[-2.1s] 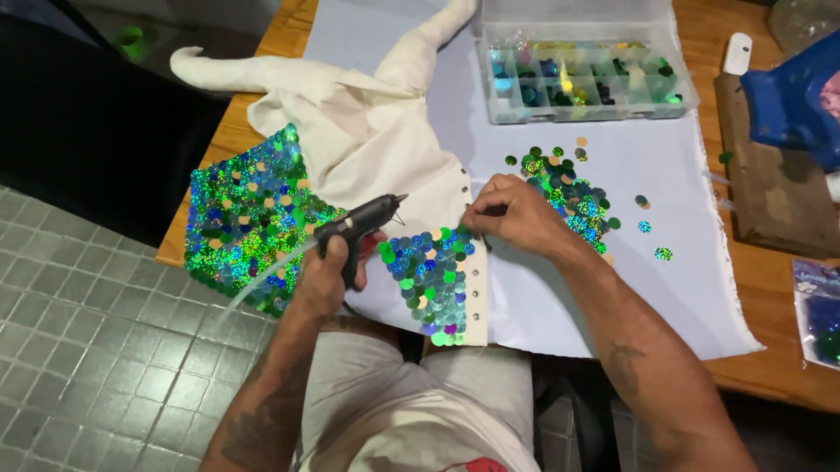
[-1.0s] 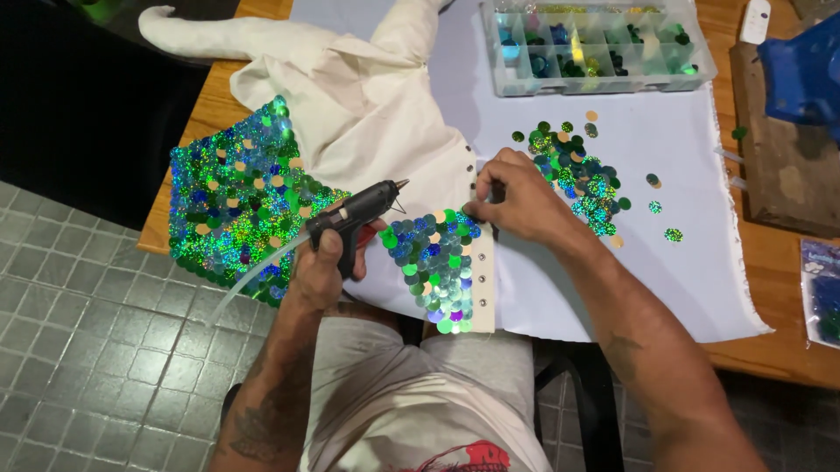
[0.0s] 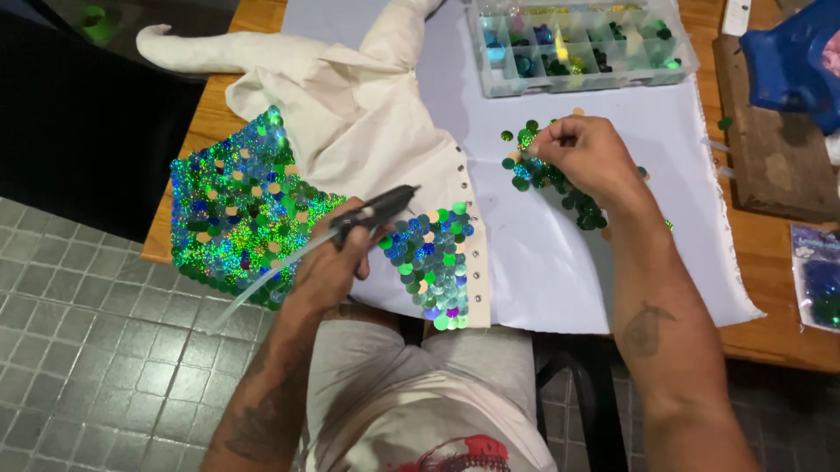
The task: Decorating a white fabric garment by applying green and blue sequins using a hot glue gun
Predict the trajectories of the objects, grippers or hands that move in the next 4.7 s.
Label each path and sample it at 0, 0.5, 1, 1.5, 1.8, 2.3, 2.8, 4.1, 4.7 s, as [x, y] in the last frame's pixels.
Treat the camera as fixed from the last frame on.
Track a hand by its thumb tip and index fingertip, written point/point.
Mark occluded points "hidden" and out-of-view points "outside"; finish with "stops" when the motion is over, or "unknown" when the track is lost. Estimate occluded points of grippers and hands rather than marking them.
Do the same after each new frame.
black hot glue gun: [374, 214] [425, 203] [428, 204] [411, 203] [376, 215] [376, 211] [374, 209] [412, 209] [421, 215]
round green sequin: [529, 153] [472, 193] [473, 194] [465, 205] [452, 213] [450, 212] [453, 208] hidden hidden
left hand: [372, 222]/[388, 225] [449, 200]/[410, 223] [449, 205]/[410, 232] [413, 209]/[394, 224] [376, 224]/[383, 238] [371, 220]/[382, 232] [374, 224]/[394, 227] [422, 212]/[390, 230] [434, 214]/[396, 234]
right hand: [536, 158]/[538, 154] [476, 194]/[474, 191] [473, 196]/[470, 193] [473, 206]/[466, 203] [458, 210]/[455, 207] [453, 209]/[456, 201] [459, 192]/[459, 183] [467, 195]/[465, 195] [465, 196]/[462, 196]

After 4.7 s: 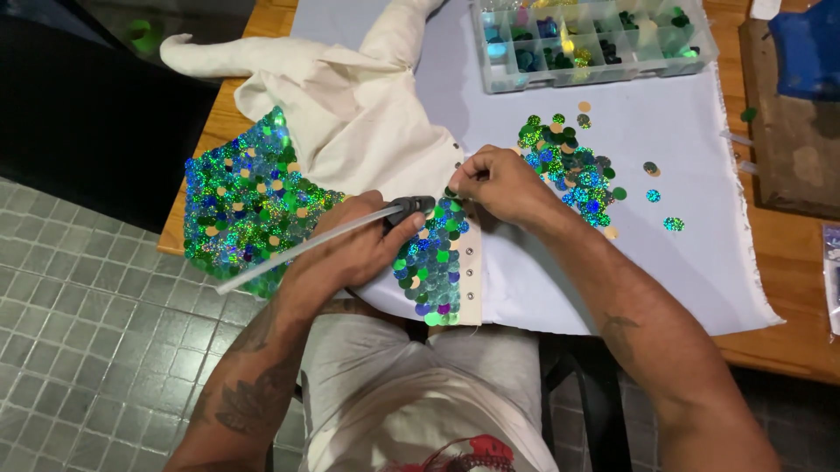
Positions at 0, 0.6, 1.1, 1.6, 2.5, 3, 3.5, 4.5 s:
black hot glue gun: [408, 208] [367, 205] [358, 205] [361, 205] [372, 210] [385, 207] [396, 205] [362, 211]
round dark green sequin: [450, 191] [433, 206] [434, 206] [436, 201] hidden hidden hidden hidden
round green sequin: hidden hidden hidden hidden [525, 125] [503, 131] [451, 183] [423, 206]
left hand: [418, 207]/[385, 227] [360, 216]/[362, 227] [353, 217]/[366, 227] [352, 220]/[367, 231] [369, 225]/[372, 232] [390, 212]/[365, 227] [404, 206]/[375, 227] [356, 222]/[362, 243]
right hand: [456, 189]/[454, 189] [439, 199]/[438, 196] [438, 200]/[441, 194] [437, 191]/[441, 184] [529, 125]/[527, 123] [510, 129]/[509, 122] [456, 184]/[453, 181] [427, 200]/[428, 200]

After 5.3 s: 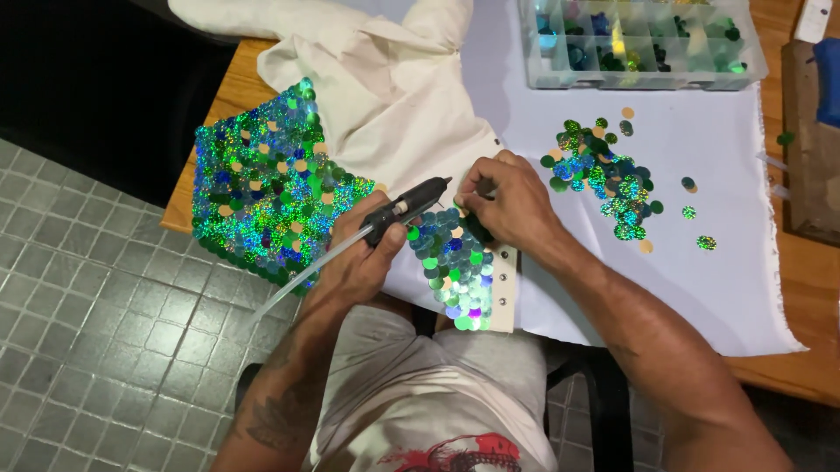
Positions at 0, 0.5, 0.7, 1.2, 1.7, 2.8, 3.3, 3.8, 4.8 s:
black hot glue gun: [406, 208] [408, 209] [409, 212] [417, 213] [433, 212] [394, 205] stops
round blue-green sequin: hidden hidden hidden [583, 147] [483, 185] [449, 205] [449, 208] hidden hidden
left hand: [404, 223]/[402, 238] [406, 223]/[421, 223] [408, 222]/[421, 225] [424, 225]/[389, 238] [452, 214]/[411, 231] [388, 228]/[407, 216] [395, 226]/[403, 223] [395, 225]/[405, 222] [395, 230]/[399, 228]
right hand: [462, 203]/[469, 193] [605, 156]/[600, 146] [595, 168]/[586, 152] [587, 142]/[587, 142] [487, 180]/[485, 177] [452, 201]/[453, 198] [455, 207]/[464, 190] [599, 138]/[597, 128] [608, 138]/[605, 117]

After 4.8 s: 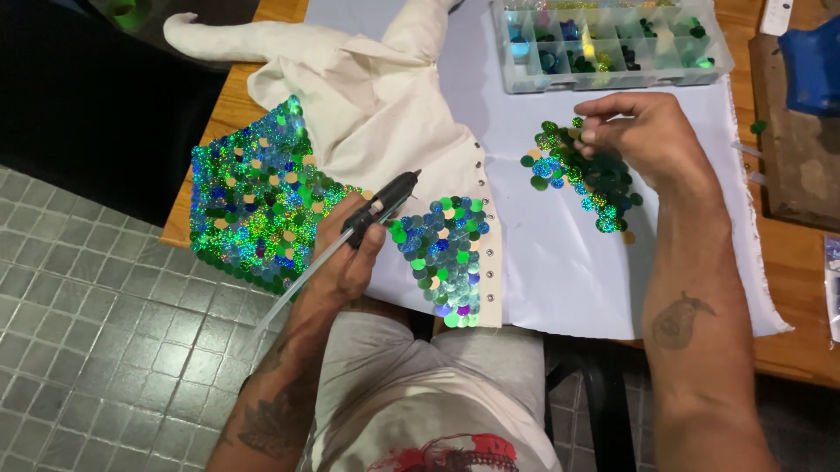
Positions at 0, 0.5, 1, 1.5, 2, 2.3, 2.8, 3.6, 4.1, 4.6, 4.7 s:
black hot glue gun: [381, 206] [392, 219] [402, 218] [408, 217] [397, 222] [379, 214] [367, 216] [365, 215] [367, 214] [372, 215] [378, 223]
round dark green sequin: [579, 143] [476, 177] [449, 198] [445, 199] [439, 199] [429, 213] [436, 204] [426, 209] hidden hidden hidden
left hand: [377, 229]/[385, 229] [402, 236]/[389, 230] [416, 224]/[378, 235] [423, 223]/[381, 236] [409, 221]/[379, 241] [375, 225]/[373, 239] [362, 231]/[380, 232] [359, 230]/[379, 231] [362, 229]/[379, 234] [366, 232]/[381, 239] [379, 236]/[362, 252]
right hand: [582, 134]/[578, 114] [479, 173]/[474, 149] [454, 191]/[441, 163] [449, 195]/[438, 171] [446, 192]/[433, 165] [434, 209]/[421, 175] [463, 186]/[442, 193] [448, 204]/[429, 211] [546, 185]/[536, 168] [549, 182]/[545, 172] [543, 173]/[544, 174]

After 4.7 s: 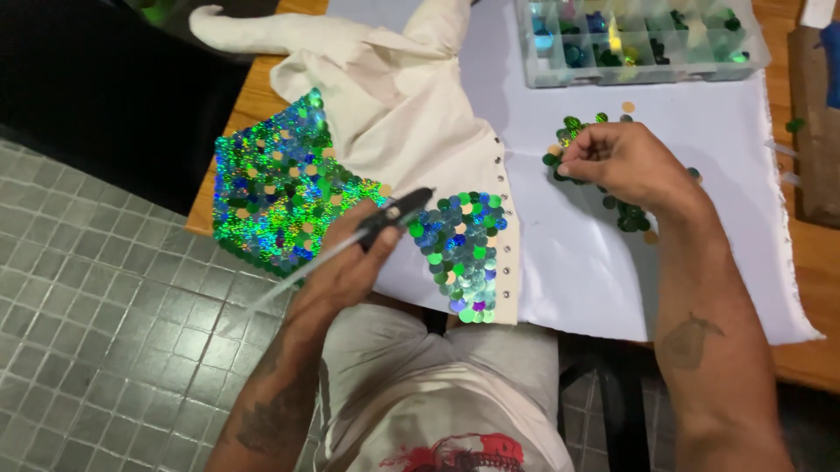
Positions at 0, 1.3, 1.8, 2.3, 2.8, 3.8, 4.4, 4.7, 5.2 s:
black hot glue gun: [395, 215] [407, 209] [391, 207] [384, 209] [383, 209] [384, 211] [392, 211] [393, 214] [374, 219]
round dark green sequin: [558, 173] [451, 190] [437, 202] [431, 209] hidden hidden hidden hidden hidden
round teal sequin: hidden hidden hidden hidden hidden [523, 162] [457, 193] [441, 197] [423, 208]
left hand: [396, 228]/[378, 244] [420, 214]/[386, 234] [394, 217]/[379, 228] [381, 218]/[397, 227] [379, 218]/[398, 226] [392, 220]/[368, 226] [414, 216]/[377, 233] [412, 215]/[380, 232] [375, 229]/[367, 236]
right hand: [563, 168]/[564, 170] [455, 193]/[452, 185] [442, 198]/[442, 196] [433, 207]/[436, 203] [497, 147]/[498, 140] [533, 159]/[533, 163] [463, 190]/[464, 190] [448, 194]/[451, 194] [428, 207]/[433, 204]

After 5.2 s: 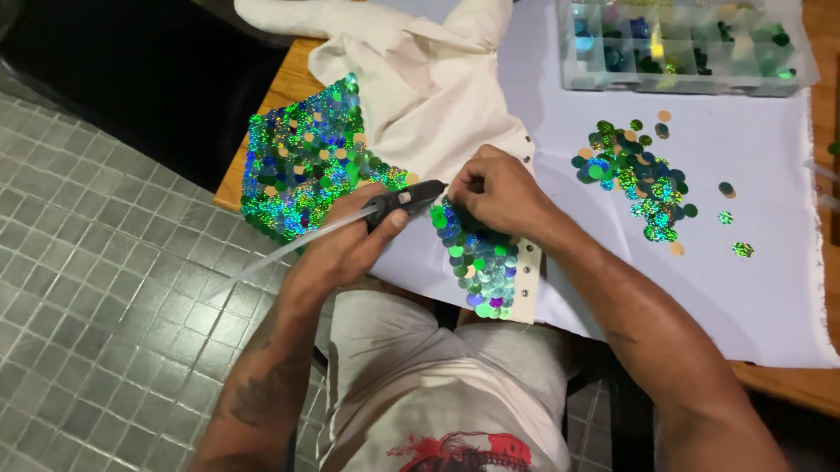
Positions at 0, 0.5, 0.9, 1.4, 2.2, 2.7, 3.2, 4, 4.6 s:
black hot glue gun: [403, 203] [401, 206] [404, 210] [404, 207] [405, 208] [407, 204] [411, 204] [378, 219] [374, 219]
round blue-green sequin: hidden hidden hidden hidden [623, 138] [458, 188] [451, 189] [438, 203] hidden
left hand: [403, 213]/[394, 221] [400, 217]/[392, 227] [401, 218]/[393, 229] [402, 220]/[405, 225] [404, 219]/[384, 230] [414, 211]/[387, 220] [422, 211]/[385, 225] [380, 228]/[361, 245] [370, 227]/[366, 248]
right hand: [454, 198]/[459, 196] [449, 201]/[463, 194] [531, 150]/[539, 140] [657, 155]/[650, 143] [632, 137]/[631, 135] [464, 186]/[464, 184] [460, 190]/[461, 189] [442, 202]/[446, 195] [474, 164]/[478, 160]

